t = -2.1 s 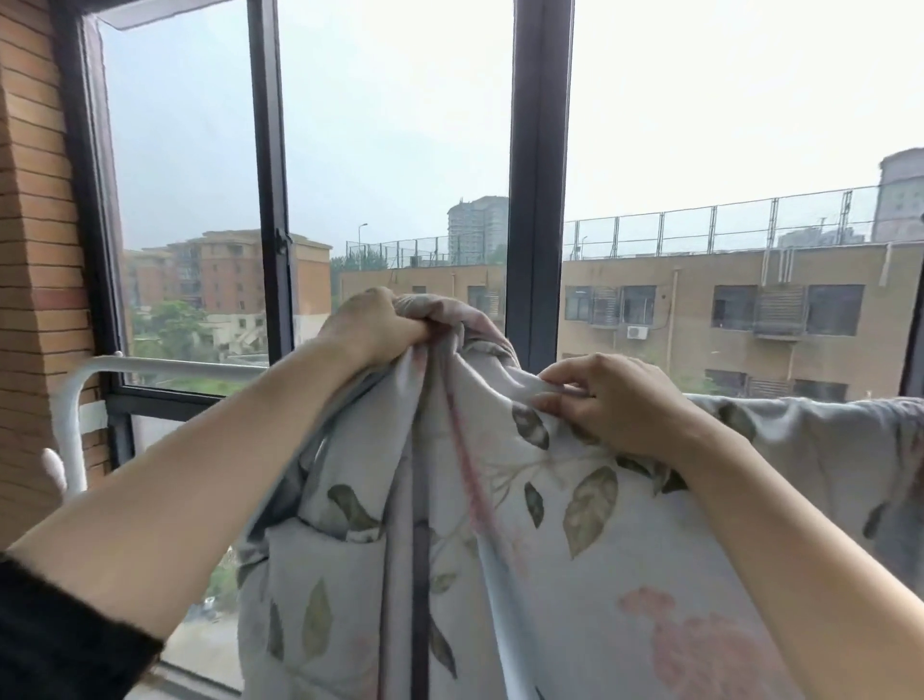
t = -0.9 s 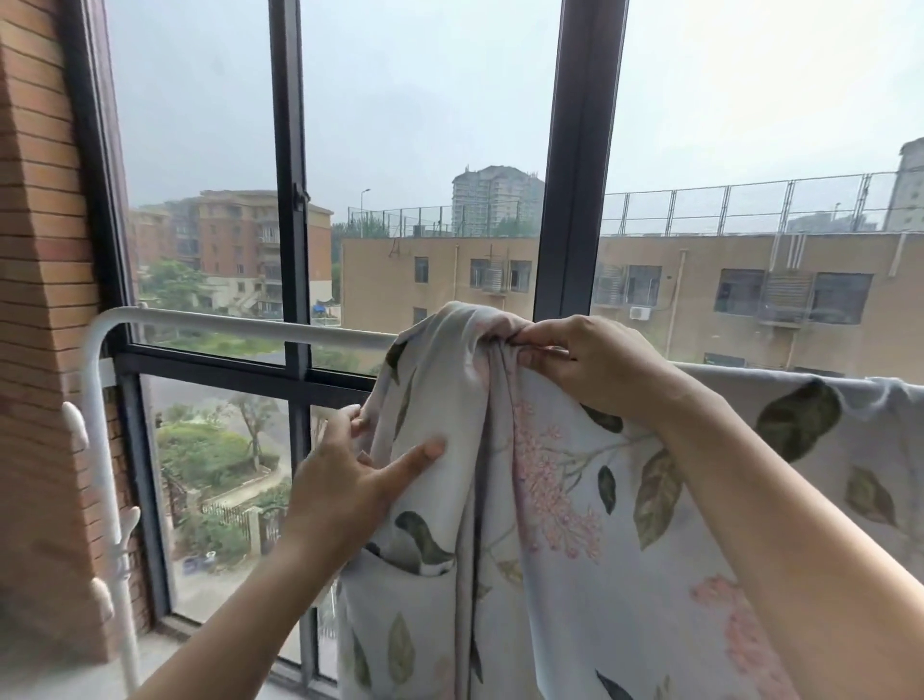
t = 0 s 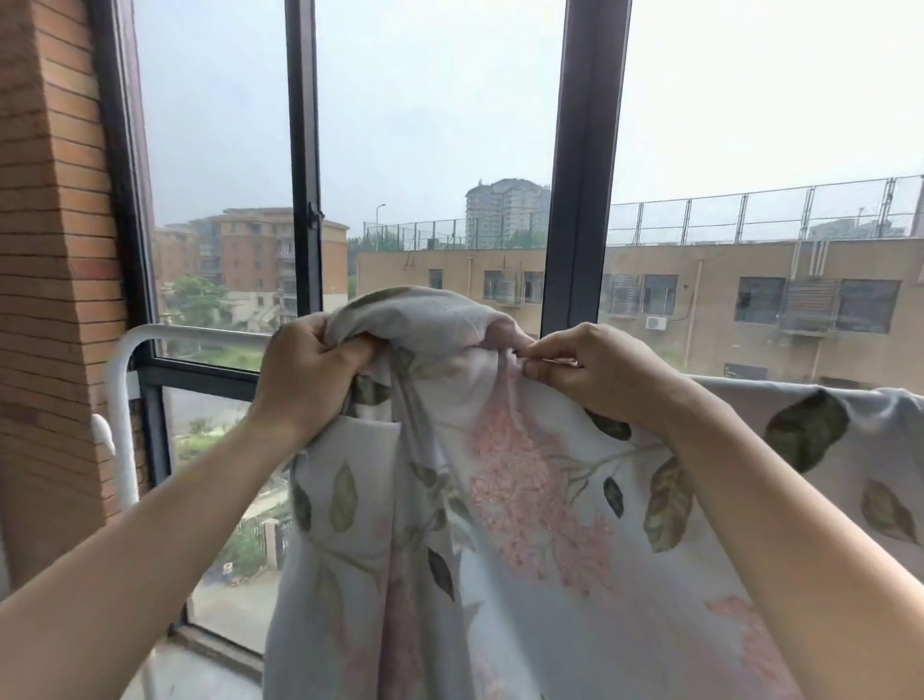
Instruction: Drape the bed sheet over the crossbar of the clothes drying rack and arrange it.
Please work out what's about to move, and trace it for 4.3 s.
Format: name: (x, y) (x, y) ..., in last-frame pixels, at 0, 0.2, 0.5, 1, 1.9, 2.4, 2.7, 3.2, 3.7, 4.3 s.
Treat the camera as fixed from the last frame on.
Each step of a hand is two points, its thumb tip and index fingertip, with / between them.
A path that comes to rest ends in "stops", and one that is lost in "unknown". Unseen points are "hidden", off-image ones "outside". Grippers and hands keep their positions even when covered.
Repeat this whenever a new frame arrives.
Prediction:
light blue floral bed sheet: (592, 527) (572, 512) (572, 510) (544, 503) (540, 523) (512, 527) (535, 523) (483, 505) (469, 483) (425, 474)
left hand: (376, 336)/(375, 348) (394, 268)/(375, 288) (395, 323)/(380, 324) (391, 332)/(373, 337) (375, 480)/(354, 451) (290, 457)/(292, 425) (381, 457)/(369, 445) (257, 352)/(229, 356) (305, 295)/(291, 295) (290, 309)/(259, 285)
right hand: (520, 365)/(510, 357) (525, 360)/(525, 366) (537, 346)/(545, 375) (437, 356)/(432, 336) (446, 358)/(435, 339) (437, 360)/(427, 341) (447, 361)/(437, 344) (440, 359)/(429, 341) (436, 352)/(445, 337) (376, 351)/(359, 330)

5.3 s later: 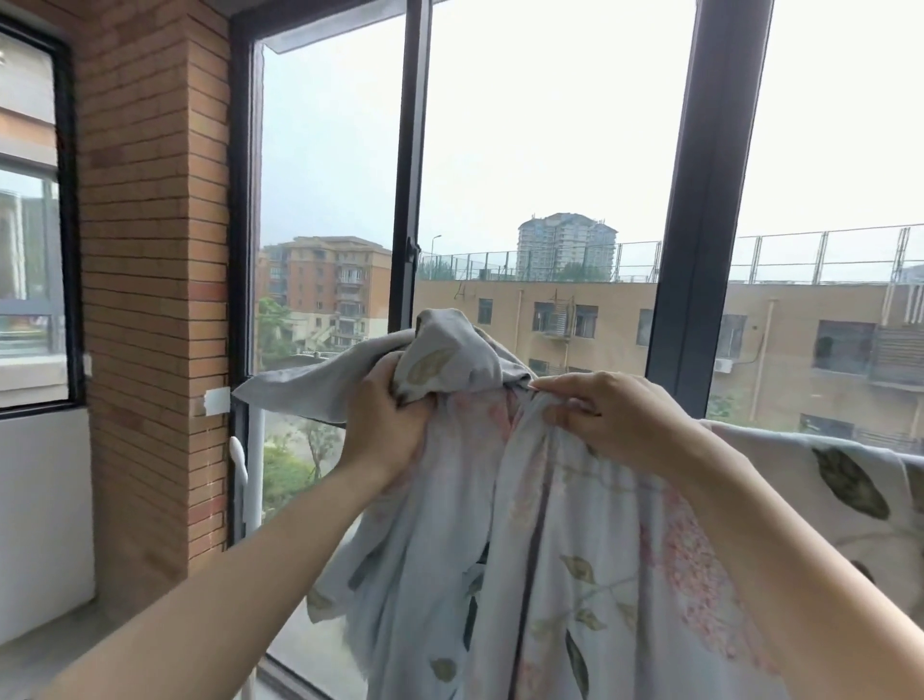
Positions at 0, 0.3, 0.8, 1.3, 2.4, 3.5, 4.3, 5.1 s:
light blue floral bed sheet: (606, 556) (581, 539) (608, 552) (610, 567) (586, 556) (548, 550) (551, 586) (430, 599)
left hand: (434, 380)/(430, 357) (419, 329)/(421, 329) (453, 376)/(459, 374) (388, 430)/(344, 381) (359, 333)/(342, 351) (334, 363)/(319, 358) (305, 391)/(303, 351) (58, 461)/(79, 452)
right hand: (547, 405)/(524, 379) (533, 404)/(513, 382) (528, 405)/(520, 384) (527, 414)/(522, 398) (523, 378)/(527, 386) (410, 367)/(434, 407) (402, 376)/(438, 369) (58, 431)/(75, 454)

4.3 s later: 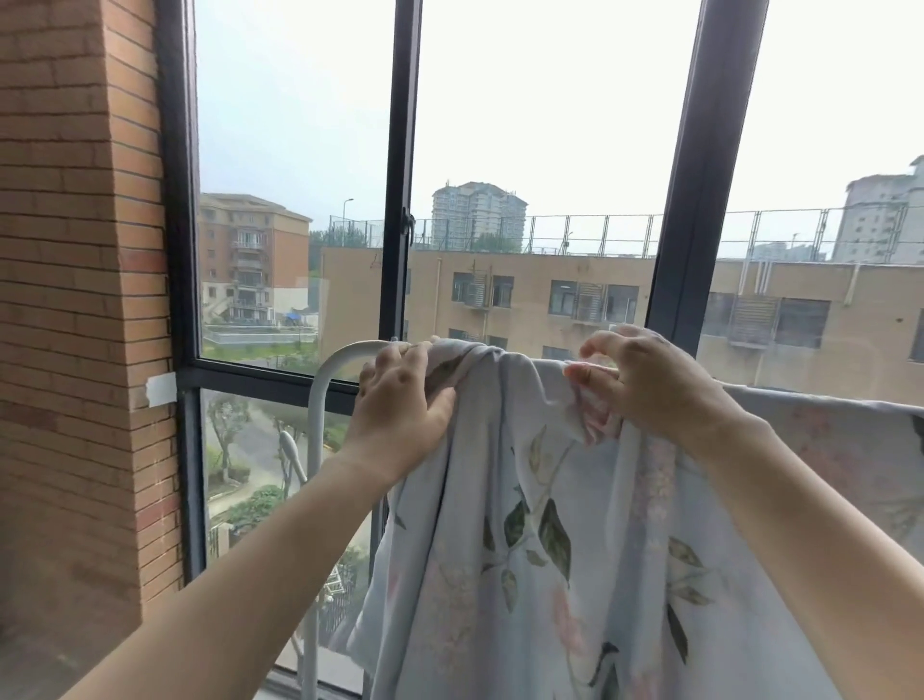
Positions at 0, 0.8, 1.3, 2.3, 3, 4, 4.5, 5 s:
light blue floral bed sheet: (642, 541) (524, 569) (524, 569) (524, 569) (524, 569) (524, 569) (803, 693) outside
left hand: (449, 382)/(429, 340) (110, 480)/(128, 466) (149, 438)/(160, 432) (331, 435)/(336, 433) (446, 442)/(450, 441) (638, 534)/(644, 538) (719, 586)/(728, 595) (802, 646)/(815, 657)
right hand: (567, 365)/(580, 355) (129, 444)/(149, 469) (181, 422)/(193, 437) (343, 431)/(333, 444) (439, 453)/(431, 459) (606, 545)/(626, 552) (675, 639)/(708, 667) (759, 691)/outside

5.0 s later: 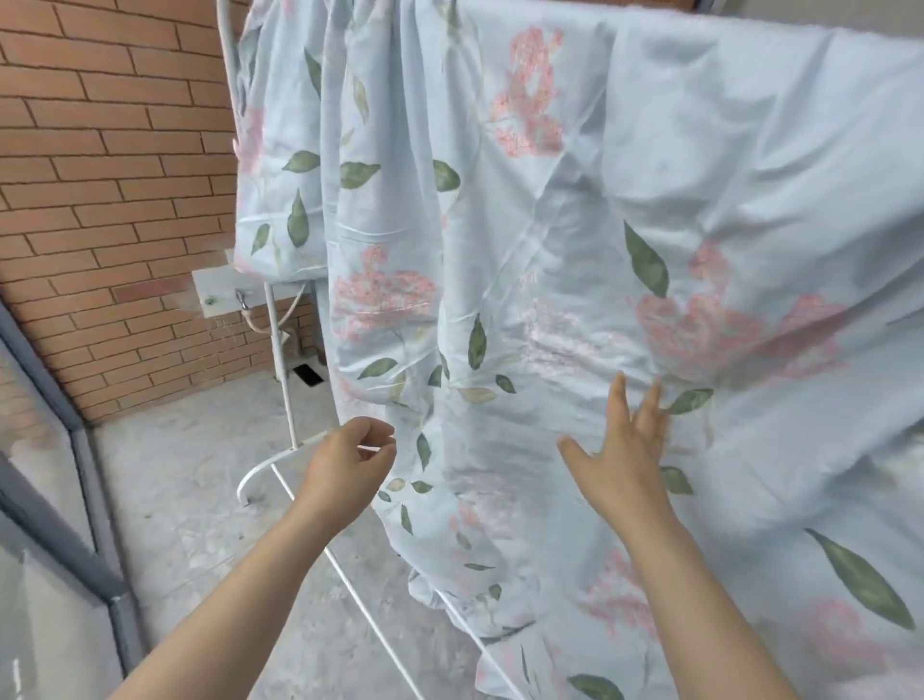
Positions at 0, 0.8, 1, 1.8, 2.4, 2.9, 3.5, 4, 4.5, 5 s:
light blue floral bed sheet: (606, 318) (519, 275) (520, 272) (543, 290) (532, 285) (540, 305) (546, 338) (531, 354) (517, 381) (541, 407)
left hand: (387, 442)/(393, 431) (355, 314)/(339, 313) (357, 333)/(332, 345) (373, 406)/(354, 406) (370, 420)/(354, 425) (357, 431)/(344, 433) (377, 447)/(365, 446) (407, 432)/(391, 444) (413, 435)/(405, 437) (434, 468)/(445, 445)
right hand: (560, 432)/(621, 371) (403, 360)/(446, 295) (415, 343)/(482, 295) (451, 342)/(531, 311) (425, 289)/(484, 277) (498, 340)/(492, 359) (509, 377)/(502, 394) (501, 382)/(492, 403) (464, 416)/(475, 409) (481, 518)/(509, 489)

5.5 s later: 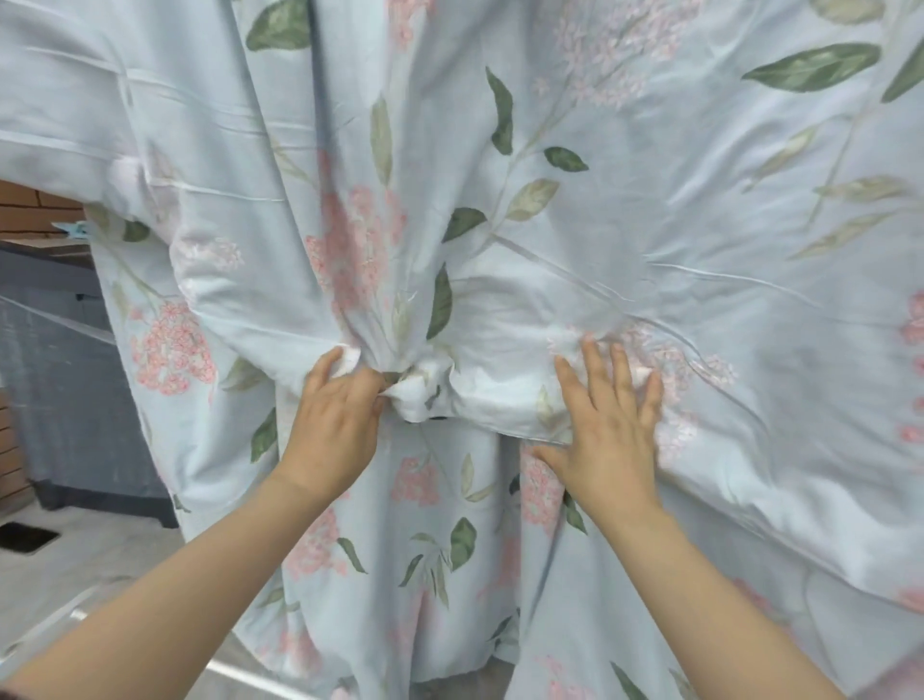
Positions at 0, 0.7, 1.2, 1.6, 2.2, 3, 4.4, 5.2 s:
light blue floral bed sheet: (520, 289) (532, 304) (539, 337) (530, 374) (525, 409) (530, 455) (541, 434) (538, 290)
left hand: (367, 389)/(374, 390) (402, 419)/(401, 427) (415, 468)/(416, 477) (423, 538)/(425, 549) (419, 601)/(419, 612) (423, 624)/(422, 632) (519, 567)/(507, 497) (552, 359)/(531, 314)
right hand: (539, 446)/(564, 364) (579, 414)/(577, 421) (591, 476)/(591, 487) (591, 534)/(590, 546) (571, 587)/(571, 599) (549, 623)/(549, 636) (566, 530)/(610, 480) (586, 339)/(629, 299)

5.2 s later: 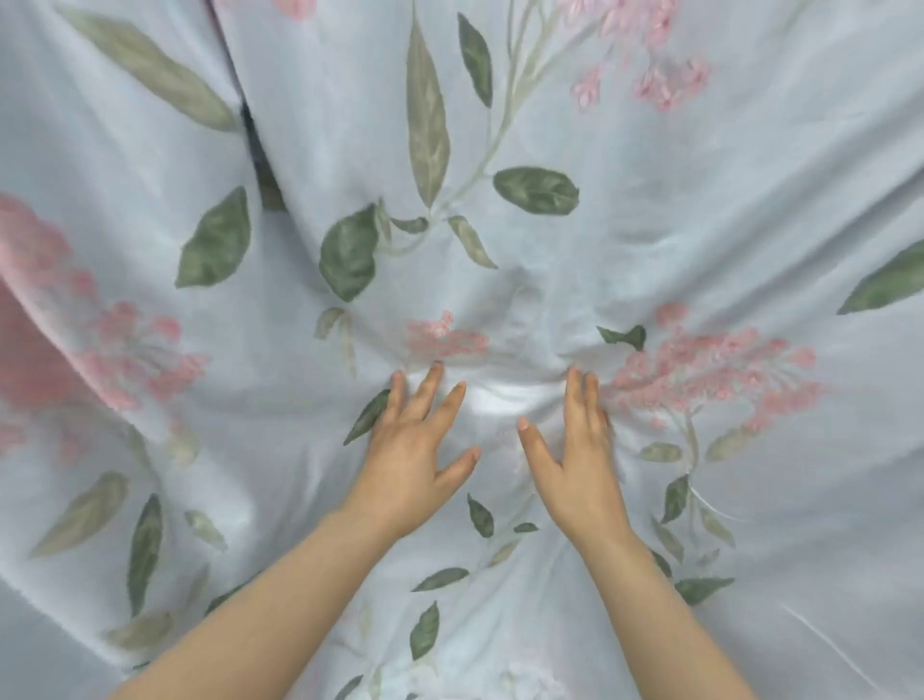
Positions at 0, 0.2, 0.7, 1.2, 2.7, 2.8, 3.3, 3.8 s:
light blue floral bed sheet: (469, 339) (465, 297) (492, 217) outside outside stops
left hand: (481, 446)/(459, 377) (476, 405)/(455, 348) (499, 249)/(486, 191) (588, 93)/(532, 35) unknown
right hand: (524, 418)/(577, 364) (522, 377)/(572, 330) (540, 321)/(583, 291) outside unknown

